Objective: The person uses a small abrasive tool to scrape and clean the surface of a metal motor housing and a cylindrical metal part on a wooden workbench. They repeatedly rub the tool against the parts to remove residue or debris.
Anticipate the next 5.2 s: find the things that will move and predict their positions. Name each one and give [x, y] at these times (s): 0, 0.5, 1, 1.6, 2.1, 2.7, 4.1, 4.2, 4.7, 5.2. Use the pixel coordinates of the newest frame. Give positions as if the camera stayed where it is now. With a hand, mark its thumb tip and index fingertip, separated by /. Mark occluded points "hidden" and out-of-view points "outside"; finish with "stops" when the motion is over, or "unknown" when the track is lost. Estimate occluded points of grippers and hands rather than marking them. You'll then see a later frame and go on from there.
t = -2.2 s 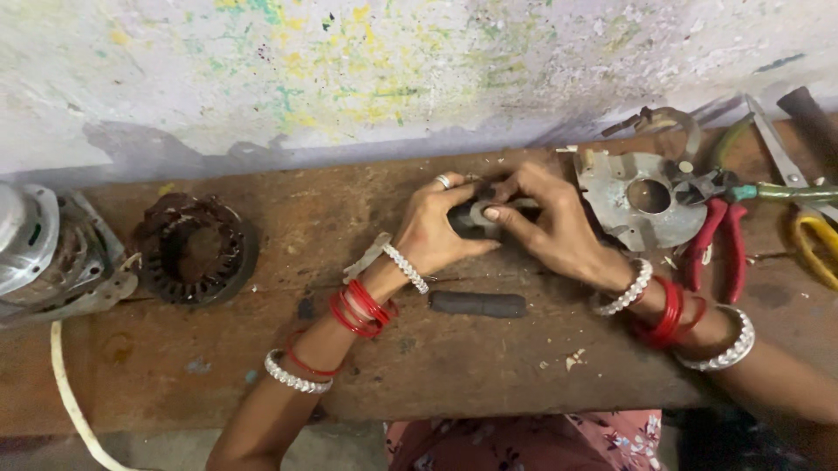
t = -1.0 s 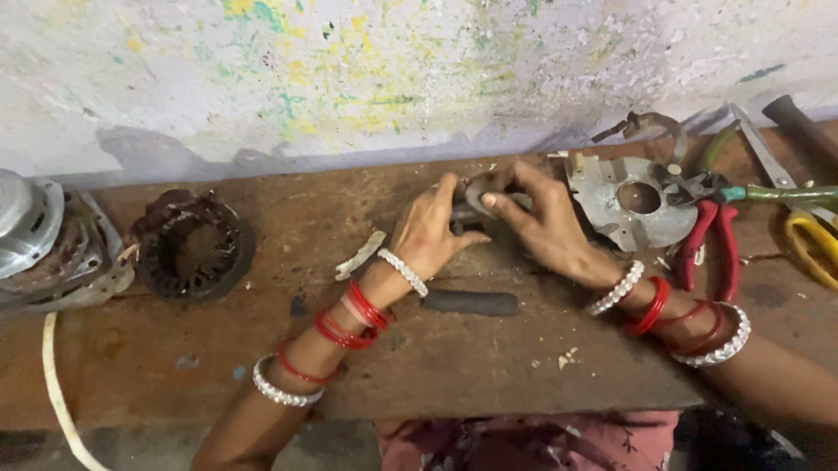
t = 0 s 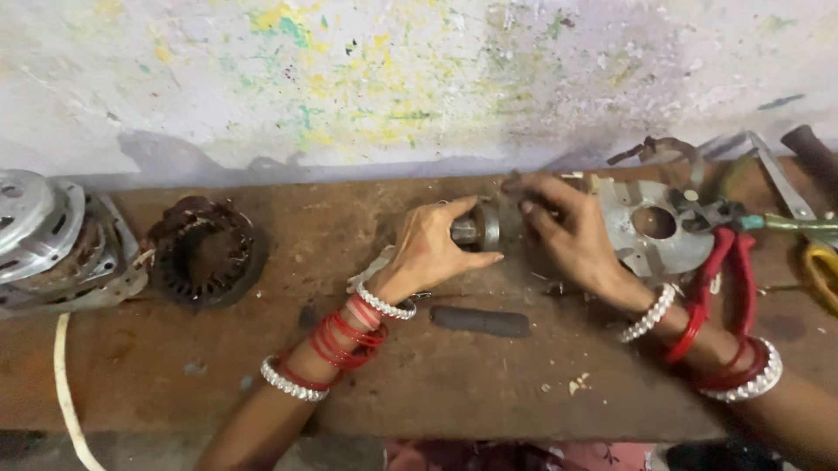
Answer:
small strip of sandpaper: [519, 194] [492, 218] [490, 217] [513, 201] [529, 185] [495, 213] [480, 223] [483, 217] [485, 221] [485, 207]
left hand: [499, 255]/[476, 197] [480, 256]/[478, 204] [483, 259]/[475, 200] [484, 256]/[471, 195] [485, 262]/[476, 204] [485, 263]/[485, 202] [489, 251]/[467, 198] stops
right hand: [527, 211]/[512, 187] [495, 233]/[487, 202] [528, 234]/[488, 209] [545, 216]/[512, 164] [522, 200]/[518, 184] [523, 222]/[486, 207] [485, 223]/[478, 201] [487, 216]/[480, 195] [485, 223]/[479, 200] [494, 208]/[488, 189]

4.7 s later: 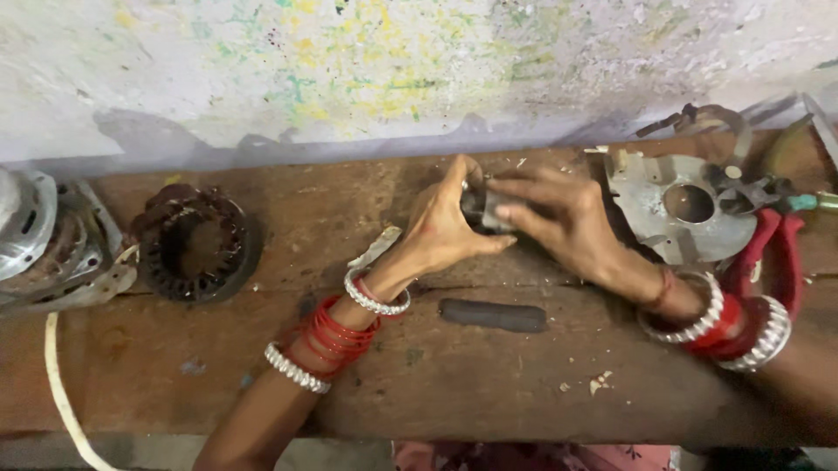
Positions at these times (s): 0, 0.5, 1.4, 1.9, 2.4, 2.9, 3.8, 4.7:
small strip of sandpaper: [501, 209] [502, 193] [503, 185] [507, 213] [502, 184] [501, 219] [503, 187] [509, 210]
left hand: [510, 242]/[481, 183] [511, 247]/[480, 174] [512, 245]/[483, 178] [509, 247]/[479, 185] [507, 249]/[476, 189] [507, 247]/[481, 186] [515, 245]/[477, 178] [518, 243]/[499, 177]
right hand: [502, 212]/[495, 186] [512, 194]/[505, 173] [511, 185]/[504, 171] [506, 216]/[499, 185] [509, 183]/[507, 179] [498, 226]/[492, 193] [508, 182]/[506, 178] [497, 220]/[498, 181]

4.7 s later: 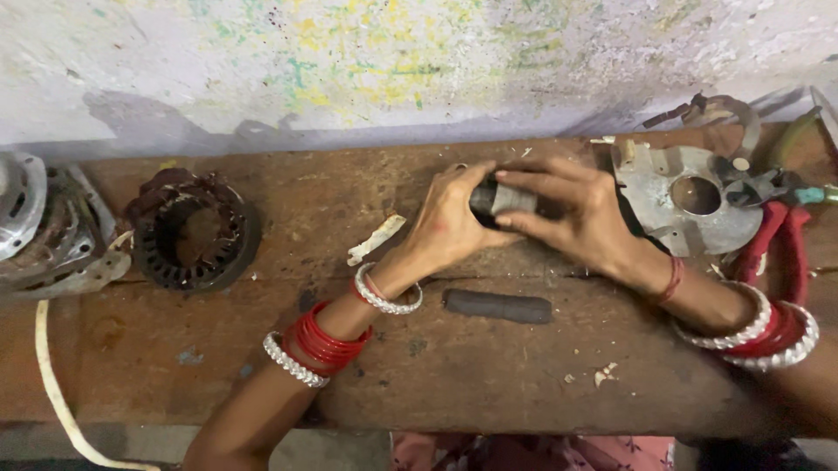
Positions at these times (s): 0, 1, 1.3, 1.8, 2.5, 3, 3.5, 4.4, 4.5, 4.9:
small strip of sandpaper: [515, 200] [517, 200] [515, 194] [518, 183] [520, 190] [520, 180] [520, 170] [521, 171] [524, 177] [523, 185]
left hand: [523, 234]/[504, 167] [514, 242]/[494, 161] [512, 242]/[494, 167] [513, 245]/[496, 168] [511, 243]/[504, 177] [507, 245]/[491, 182] [511, 243]/[492, 184] [509, 241]/[491, 182] [510, 242]/[495, 180] [509, 243]/[489, 166]
right hand: [502, 210]/[503, 170] [509, 199]/[501, 171] [514, 211]/[504, 172] [526, 204]/[510, 187] [521, 216]/[504, 204] [529, 203]/[508, 182] [516, 236]/[500, 220] [512, 239]/[501, 220] [519, 207]/[505, 190] [536, 192]/[521, 173]

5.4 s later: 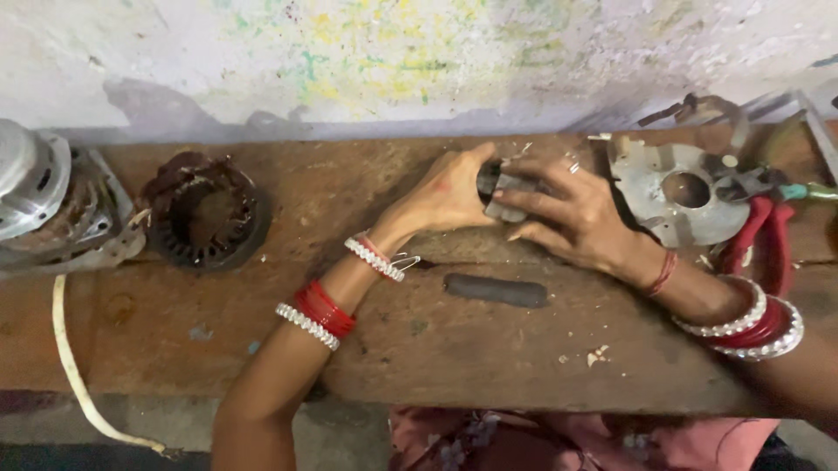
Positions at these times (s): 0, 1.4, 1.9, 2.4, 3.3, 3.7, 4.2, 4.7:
small strip of sandpaper: [512, 195] [515, 185] [521, 173] [535, 145] [530, 149] [527, 148] [516, 176] [527, 156]
left hand: [511, 222]/[494, 173] [509, 224]/[492, 181] [509, 228]/[492, 158] [508, 232]/[490, 150] [507, 230]/[500, 168] [510, 228]/[489, 151] [508, 237]/[498, 169] [507, 235]/[494, 160]
right hand: [514, 235]/[503, 197] [523, 215]/[510, 189] [529, 184]/[519, 163] [533, 202]/[511, 184] [515, 198]/[501, 191] [514, 191]/[494, 187] [516, 197]/[500, 194] [524, 178]/[504, 177]

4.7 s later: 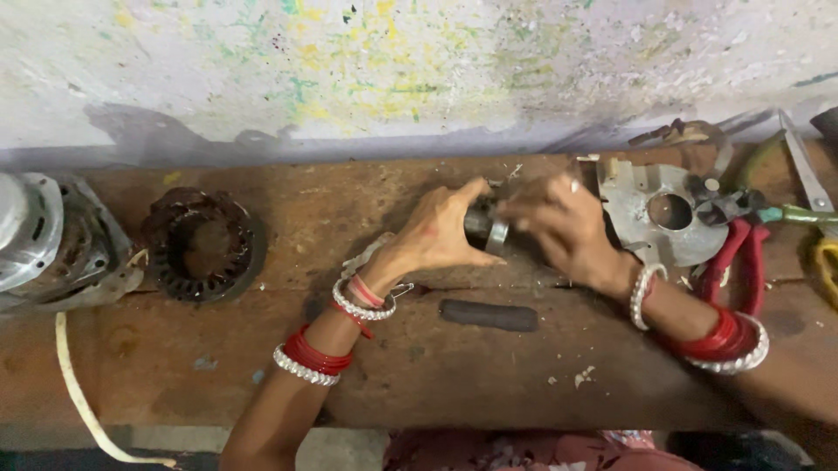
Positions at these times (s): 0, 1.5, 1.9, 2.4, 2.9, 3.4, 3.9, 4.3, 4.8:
right hand: [515, 214]/[496, 214] [521, 206]/[513, 196] [501, 235]/[490, 234] [517, 206]/[495, 198] [524, 236]/[496, 232] [521, 211]/[494, 216] [516, 221]/[497, 213] [516, 214]/[497, 214] [517, 217]/[498, 205]

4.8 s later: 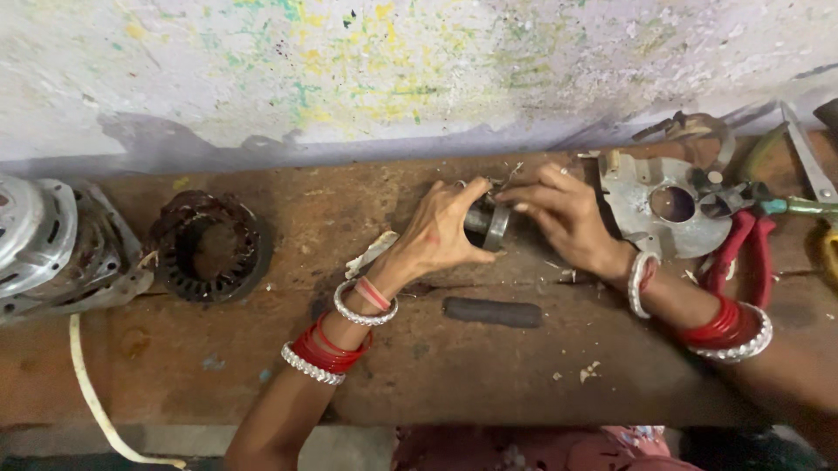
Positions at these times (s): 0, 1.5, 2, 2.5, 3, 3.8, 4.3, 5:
small strip of sandpaper: [512, 188] [511, 190] [514, 191] [521, 186] [507, 227] [514, 191] [524, 175] [534, 173]
right hand: [517, 214]/[499, 203] [510, 224]/[494, 227] [520, 211]/[502, 216] [520, 204]/[504, 201] [507, 240]/[493, 233] [519, 209]/[495, 213] [532, 184]/[529, 183] [545, 178]/[532, 178]

